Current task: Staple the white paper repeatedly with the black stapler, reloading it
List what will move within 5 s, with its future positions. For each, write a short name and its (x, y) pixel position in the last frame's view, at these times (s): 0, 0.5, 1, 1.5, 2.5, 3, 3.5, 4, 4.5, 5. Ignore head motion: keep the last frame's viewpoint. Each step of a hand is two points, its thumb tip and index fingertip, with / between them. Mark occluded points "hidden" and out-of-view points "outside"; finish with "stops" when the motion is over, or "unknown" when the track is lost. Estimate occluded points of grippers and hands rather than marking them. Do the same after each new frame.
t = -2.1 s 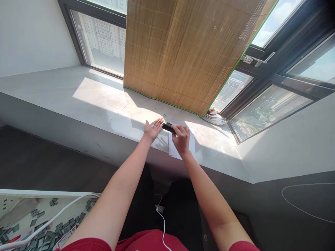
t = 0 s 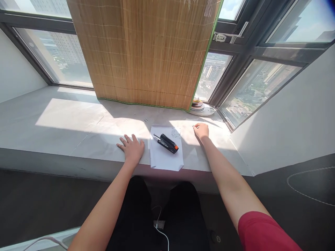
black stapler: (167, 143) (167, 143) (167, 143) (167, 143) (171, 143) (170, 144) (174, 143) (167, 153) (193, 140) (195, 139)
short strip of staples: (146, 121) (146, 121) (146, 125) (149, 134) (159, 142) hidden hidden hidden hidden hidden
left hand: (141, 141)/(132, 135) (139, 128)/(140, 125) (143, 125)/(145, 125) (146, 136)/(150, 136) (157, 143)/(160, 143) (158, 143)/(161, 143) (158, 144)/(161, 139) (162, 156)/(163, 144) (162, 131)/(164, 131) (170, 128)/(172, 127)
right hand: (194, 127)/(194, 128) (192, 142)/(192, 146) (192, 143)/(192, 147) (190, 142)/(191, 146) (173, 147)/(173, 142) (173, 148)/(172, 142) (175, 146)/(176, 141) (169, 155)/(168, 152) (194, 142)/(195, 137) (197, 140)/(196, 135)

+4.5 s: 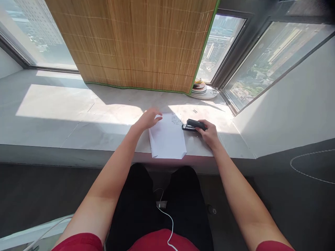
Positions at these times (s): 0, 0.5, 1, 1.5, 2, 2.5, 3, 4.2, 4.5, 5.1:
black stapler: (194, 125) (196, 125) (195, 125) (193, 125) (192, 125) (192, 124) (192, 126) (196, 123) (195, 121) (166, 124)
white paper: (167, 136) (168, 138) (174, 142) (178, 143) (179, 144) (179, 144) (179, 144) (172, 138) (168, 136) (167, 138)
left hand: (160, 118)/(162, 118) (169, 114)/(171, 113) (176, 116)/(179, 115) (183, 132)/(185, 127) (184, 132)/(186, 127) (184, 132)/(186, 127) (184, 131)/(186, 126) (179, 128)/(181, 127) (157, 113)/(160, 110) (118, 126)/(115, 121)
right hand: (196, 128)/(196, 123) (199, 126)/(197, 120) (195, 127)/(193, 119) (194, 127)/(189, 118) (194, 127)/(188, 118) (193, 127)/(188, 119) (194, 127)/(186, 121) (199, 124)/(198, 119) (198, 124)/(199, 118) (172, 129)/(170, 123)

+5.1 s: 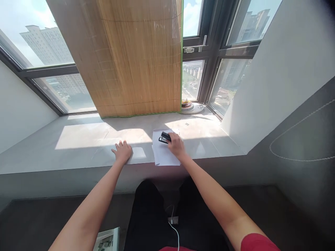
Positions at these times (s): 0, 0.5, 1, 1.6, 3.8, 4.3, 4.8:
black stapler: (165, 138) (166, 140) (164, 139) (137, 144) stops
white paper: (166, 148) (166, 148) (166, 148) (166, 148) (137, 152) stops
right hand: (169, 140)/(167, 136) (197, 138)/(197, 144) (164, 142)/(163, 137) (204, 130)/(203, 135) (180, 129)/(183, 131) unknown

